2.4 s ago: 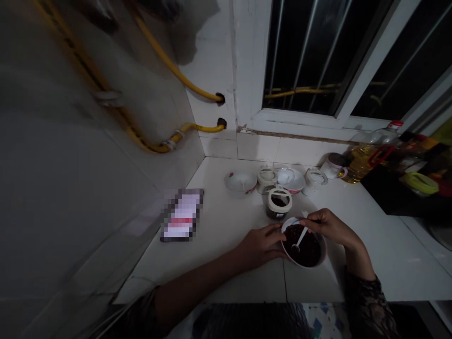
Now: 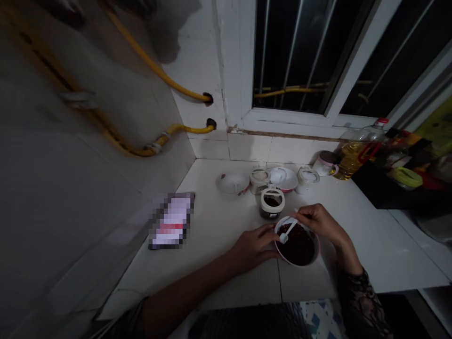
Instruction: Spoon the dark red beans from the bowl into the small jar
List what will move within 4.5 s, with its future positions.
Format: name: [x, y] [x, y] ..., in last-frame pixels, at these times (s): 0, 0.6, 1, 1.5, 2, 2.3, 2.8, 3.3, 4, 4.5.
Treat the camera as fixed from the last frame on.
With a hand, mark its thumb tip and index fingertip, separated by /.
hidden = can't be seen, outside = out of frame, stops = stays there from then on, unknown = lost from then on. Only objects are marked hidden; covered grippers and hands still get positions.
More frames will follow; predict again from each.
small white plastic spoon: [290, 229] [295, 232] [298, 230] [293, 212] [283, 196] [304, 226] [299, 237] [299, 237] [296, 228] [286, 196]
right hand: [293, 216]/[304, 227] [296, 217]/[308, 228] [298, 212]/[310, 224] [301, 198]/[307, 211] [293, 194]/[295, 201] [304, 212]/[319, 223] [294, 223]/[305, 235] [297, 222]/[309, 234] [298, 209]/[309, 223] [295, 193]/[298, 202]

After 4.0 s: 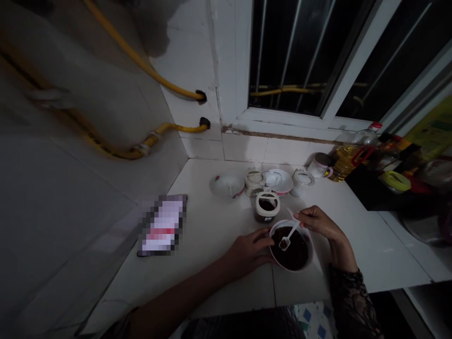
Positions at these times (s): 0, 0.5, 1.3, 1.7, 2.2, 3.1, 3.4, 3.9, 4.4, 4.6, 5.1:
small white plastic spoon: [291, 233] [282, 200] [289, 233] [284, 234] [286, 237] [291, 227] [291, 218] [280, 201] [293, 228] [285, 241] [290, 234]
right hand: [293, 214]/[304, 227] [291, 198]/[293, 207] [293, 221]/[300, 232] [285, 220]/[297, 233] [288, 222]/[299, 234] [298, 208]/[305, 223] [300, 202]/[304, 217] [288, 198]/[290, 208] [295, 213]/[308, 225] [284, 225]/[297, 236] [290, 217]/[301, 229]

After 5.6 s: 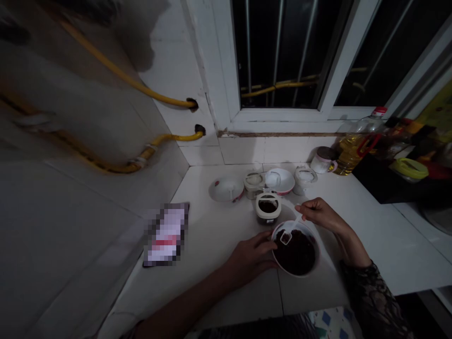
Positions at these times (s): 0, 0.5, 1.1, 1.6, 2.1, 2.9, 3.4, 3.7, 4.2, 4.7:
small white plastic spoon: [292, 227] [286, 205] [294, 213] [286, 233] [286, 235] [289, 224] [288, 204] [277, 202] [299, 229] [297, 229]
right hand: [294, 208]/[305, 221] [296, 190]/[300, 207] [302, 199]/[309, 213] [284, 222]/[299, 233] [285, 221]/[302, 230] [293, 205]/[303, 220] [298, 189]/[303, 206] [283, 200]/[288, 209] [298, 214]/[314, 225] unknown

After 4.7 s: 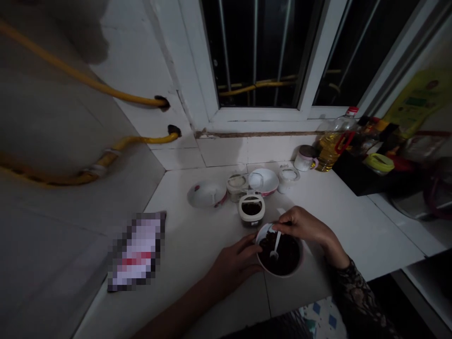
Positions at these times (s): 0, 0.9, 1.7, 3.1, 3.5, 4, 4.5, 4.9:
small white plastic spoon: [282, 229] [279, 229] [272, 239] [268, 203] [281, 238] [281, 238] [280, 232] [274, 217]

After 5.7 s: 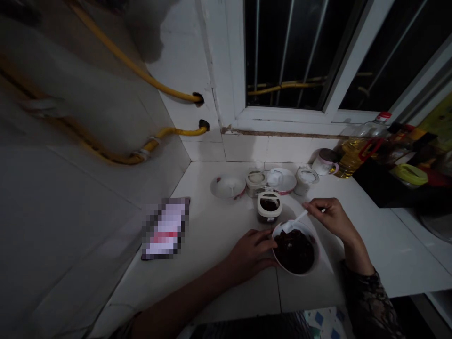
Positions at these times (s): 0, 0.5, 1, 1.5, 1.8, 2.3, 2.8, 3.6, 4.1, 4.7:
small white plastic spoon: [297, 219] [287, 235] [291, 232] [292, 228] [289, 214] [281, 200] [293, 225] [290, 239] [293, 234] [292, 232]
right hand: [302, 203]/[310, 218] [287, 220]/[302, 232] [293, 214]/[304, 227] [295, 209]/[305, 224] [296, 198]/[302, 213] [286, 199]/[290, 206] [295, 212]/[308, 225] [289, 224]/[303, 235] [293, 216]/[305, 228] [293, 213]/[305, 226]

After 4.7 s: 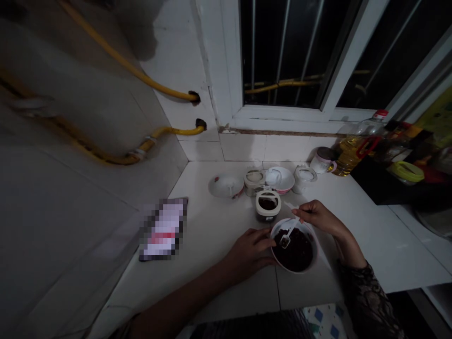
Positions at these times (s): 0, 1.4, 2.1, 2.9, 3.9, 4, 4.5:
small white plastic spoon: [291, 230] [291, 235] [294, 230] [285, 207] [284, 234] [284, 234] [288, 232]
right hand: [292, 211]/[304, 224] [289, 220]/[304, 231] [296, 211]/[308, 223] [294, 192]/[299, 207] [283, 219]/[298, 230] [283, 220]/[299, 230] [290, 213]/[301, 226]

